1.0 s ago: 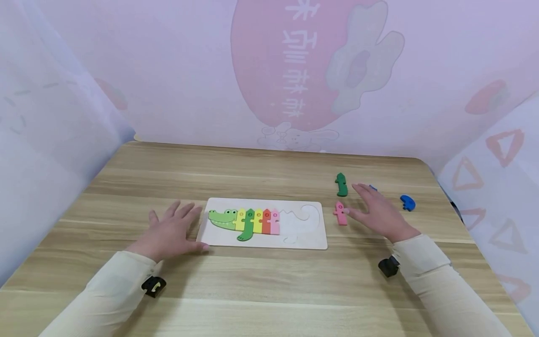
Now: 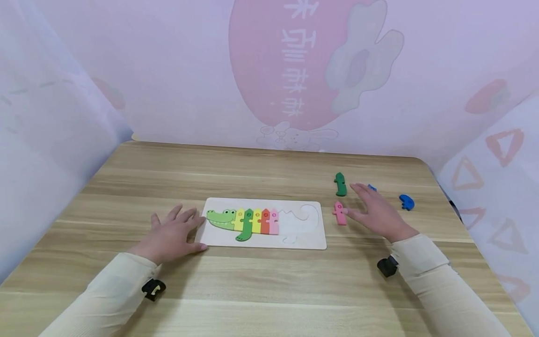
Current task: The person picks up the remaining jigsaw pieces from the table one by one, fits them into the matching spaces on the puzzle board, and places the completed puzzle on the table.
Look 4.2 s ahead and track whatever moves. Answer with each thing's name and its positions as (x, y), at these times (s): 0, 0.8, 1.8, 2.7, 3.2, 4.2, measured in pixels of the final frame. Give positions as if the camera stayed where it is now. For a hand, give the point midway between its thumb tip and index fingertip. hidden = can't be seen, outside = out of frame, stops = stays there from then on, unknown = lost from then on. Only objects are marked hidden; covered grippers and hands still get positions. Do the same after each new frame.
right hand: (336, 196) (334, 200) (329, 207) stops

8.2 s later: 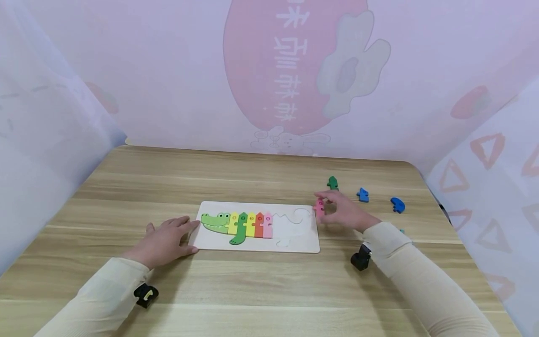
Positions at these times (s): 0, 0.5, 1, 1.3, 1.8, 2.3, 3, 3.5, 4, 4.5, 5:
dark pink jigsaw piece: hidden (317, 210) (314, 212) (311, 213) (308, 216) (304, 219) (300, 221) (297, 221) (294, 222) (292, 222) (289, 223)

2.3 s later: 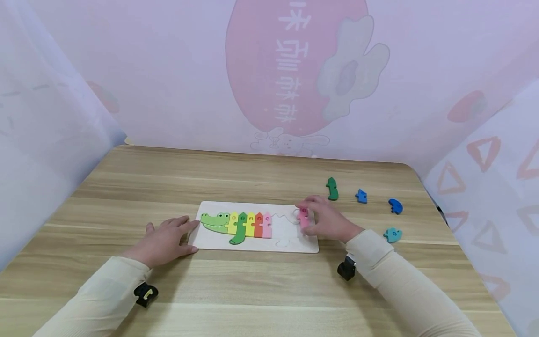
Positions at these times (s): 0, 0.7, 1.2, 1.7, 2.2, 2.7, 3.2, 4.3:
dark pink jigsaw piece: (303, 219) (299, 221) (296, 221) (293, 222) (291, 222) (288, 223) (285, 225) (280, 228)
right hand: (289, 218) (284, 220) (281, 220) (278, 221) (275, 222) (273, 223) (270, 224) (265, 227)

